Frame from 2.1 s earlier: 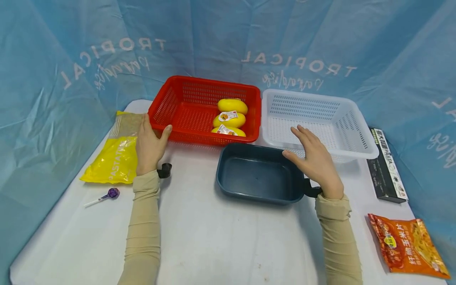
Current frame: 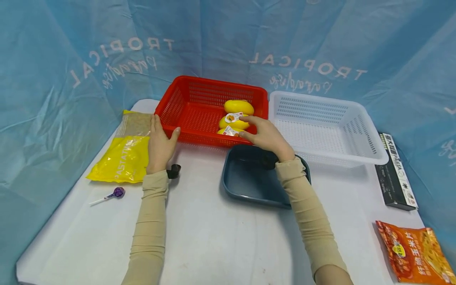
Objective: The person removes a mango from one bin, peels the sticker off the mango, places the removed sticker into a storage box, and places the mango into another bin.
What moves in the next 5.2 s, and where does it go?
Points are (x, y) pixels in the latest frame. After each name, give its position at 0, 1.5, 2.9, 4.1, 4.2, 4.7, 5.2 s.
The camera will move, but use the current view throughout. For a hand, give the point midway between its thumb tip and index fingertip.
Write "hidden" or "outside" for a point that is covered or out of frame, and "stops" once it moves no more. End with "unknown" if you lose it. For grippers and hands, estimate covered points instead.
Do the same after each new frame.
yellow mango: (232, 133) (232, 133) (228, 131) (227, 120) (230, 120) (246, 131) (256, 141)
white and orange fruit sticker: (231, 131) (231, 131) (224, 130) (230, 116) (233, 115) (249, 125) (261, 137)
right hand: (234, 127) (225, 130) (221, 132) (223, 117) (226, 116) (242, 127) (252, 138)

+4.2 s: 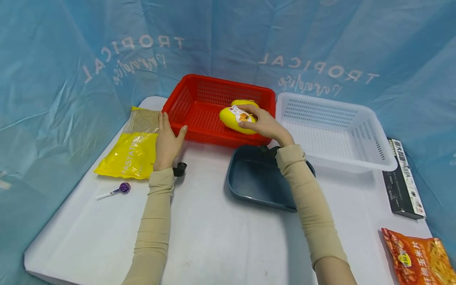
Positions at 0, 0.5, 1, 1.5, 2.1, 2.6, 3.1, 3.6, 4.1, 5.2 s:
yellow mango: (238, 120) (253, 132) (263, 142) (271, 154) (273, 165) (274, 174) (271, 185) (267, 202) (261, 220) (258, 219)
white and orange fruit sticker: (241, 116) (257, 126) (268, 138) (275, 150) (278, 162) (278, 171) (275, 182) (270, 199) (263, 216) (262, 217)
left hand: (171, 119) (171, 119) (172, 119) (171, 120) (173, 119) (202, 121) (242, 146) (256, 167) (257, 176) (252, 198)
right hand: (233, 116) (250, 128) (259, 139) (267, 151) (270, 162) (270, 171) (268, 182) (263, 199) (256, 214) (253, 215)

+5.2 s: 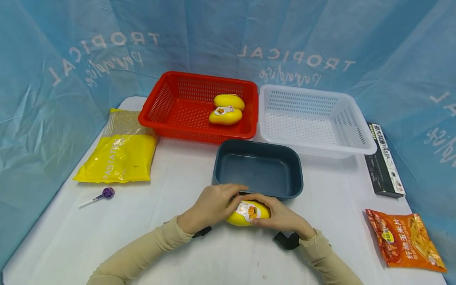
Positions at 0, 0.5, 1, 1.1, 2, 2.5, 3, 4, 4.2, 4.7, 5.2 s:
white and orange fruit sticker: (249, 211) (247, 218) (246, 220) (246, 220) (248, 221) (251, 220) (251, 222) (268, 185) (263, 169) (245, 158) hidden
left hand: (238, 193) (239, 197) (236, 201) (234, 203) (234, 209) (243, 215) (246, 219) (264, 179) (260, 164) (240, 154) (235, 158)

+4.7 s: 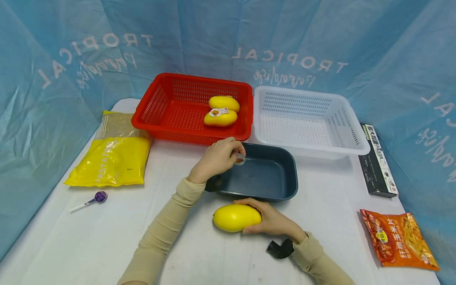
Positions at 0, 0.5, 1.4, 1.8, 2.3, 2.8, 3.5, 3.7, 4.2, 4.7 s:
yellow mango: (237, 218) (237, 218) (237, 218) (237, 217) (237, 218) (237, 218) (236, 221) (237, 224) (239, 228) (241, 227)
white and orange fruit sticker: (239, 160) hidden hidden hidden hidden hidden hidden (227, 164) stops
left hand: (235, 155) (230, 159) (231, 165) (232, 164) (236, 159) (242, 156) (251, 173) (249, 179) (245, 203) (244, 220)
right hand: (233, 215) (233, 216) (233, 215) (233, 215) (233, 215) (233, 215) (232, 217) (232, 218) (241, 218) (251, 221)

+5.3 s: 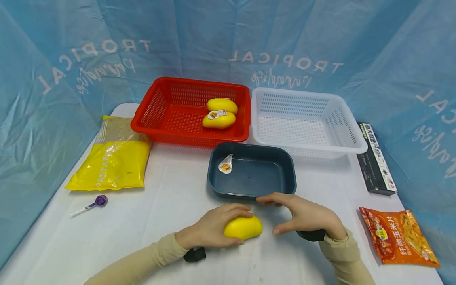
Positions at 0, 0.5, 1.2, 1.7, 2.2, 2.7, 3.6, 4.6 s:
yellow mango: (241, 227) (242, 232) (249, 224) (257, 218) (257, 213) (265, 203) (279, 182) (283, 151)
left hand: (243, 228) (241, 234) (248, 224) (255, 219) (255, 213) (262, 203) (277, 184) (281, 152)
right hand: (259, 215) (255, 204) (271, 168) (291, 148) (328, 136) (346, 138) (354, 144) (357, 142)

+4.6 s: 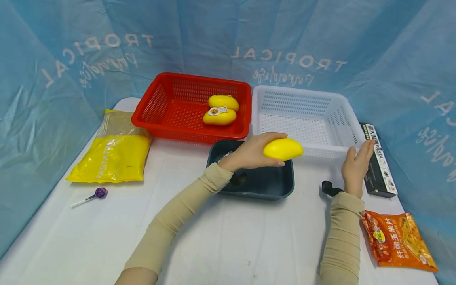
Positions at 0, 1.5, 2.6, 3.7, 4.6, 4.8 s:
yellow mango: (282, 150) (289, 120) (282, 134) (277, 137) stops
left hand: (280, 150) (284, 120) (280, 133) (281, 137) (243, 142) (229, 137)

